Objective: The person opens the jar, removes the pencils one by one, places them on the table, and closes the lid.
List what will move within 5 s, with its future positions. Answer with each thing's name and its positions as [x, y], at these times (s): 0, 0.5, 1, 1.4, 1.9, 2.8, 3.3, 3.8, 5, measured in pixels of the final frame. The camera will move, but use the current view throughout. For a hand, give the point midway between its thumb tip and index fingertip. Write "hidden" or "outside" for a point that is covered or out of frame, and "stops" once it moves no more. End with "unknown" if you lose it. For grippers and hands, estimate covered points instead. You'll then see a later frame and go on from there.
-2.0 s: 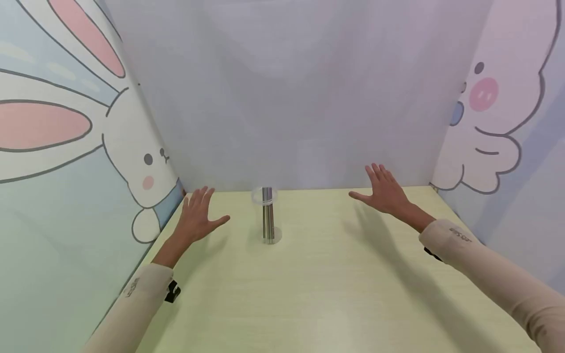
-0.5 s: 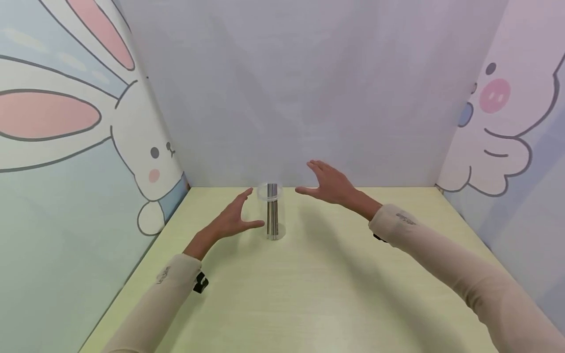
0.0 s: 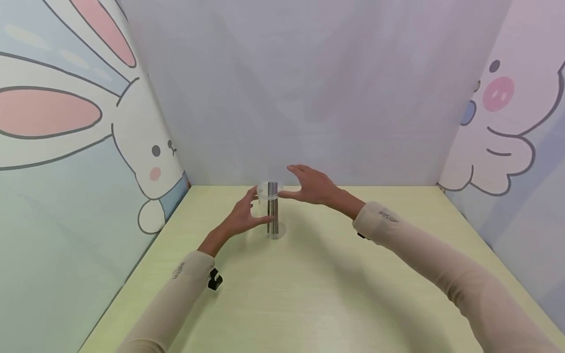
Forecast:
right hand: [284, 182] [270, 189] [261, 192] [262, 191] [262, 192] [262, 193] [261, 192] [259, 193] [256, 195]

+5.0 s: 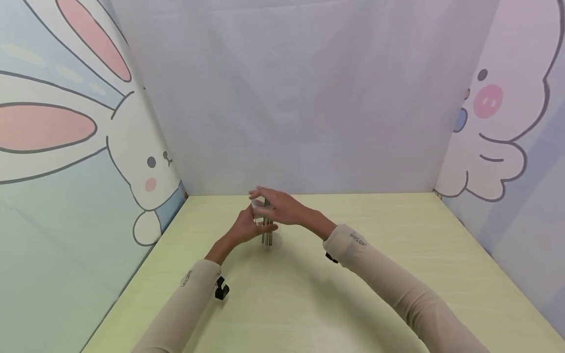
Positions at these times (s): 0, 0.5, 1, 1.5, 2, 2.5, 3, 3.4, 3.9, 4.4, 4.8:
clear round plastic lid: [263, 202] [263, 200] [262, 200] [263, 200] [263, 201] [263, 199] [262, 200] [262, 200] [262, 198] [269, 198] [283, 197]
right hand: [250, 205] [254, 201] [253, 201] [252, 201] [253, 200] [254, 199] [254, 201] [254, 200] [254, 200] [262, 198] [276, 197]

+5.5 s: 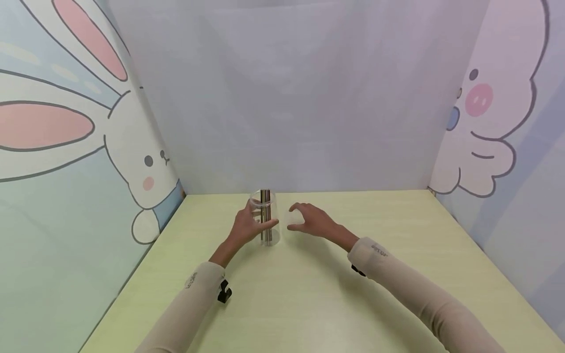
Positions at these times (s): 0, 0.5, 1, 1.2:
clear round plastic lid: [294, 218] [293, 231] [289, 234] [288, 233]
right hand: [289, 221] [288, 235] stops

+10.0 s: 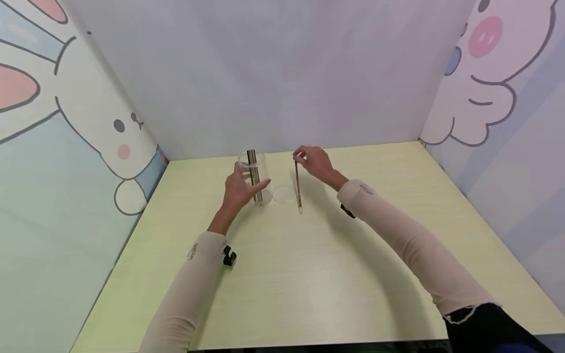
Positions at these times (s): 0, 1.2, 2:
red pencil: [298, 185] [298, 201] [298, 200]
right hand: [294, 156] [293, 176] [293, 176]

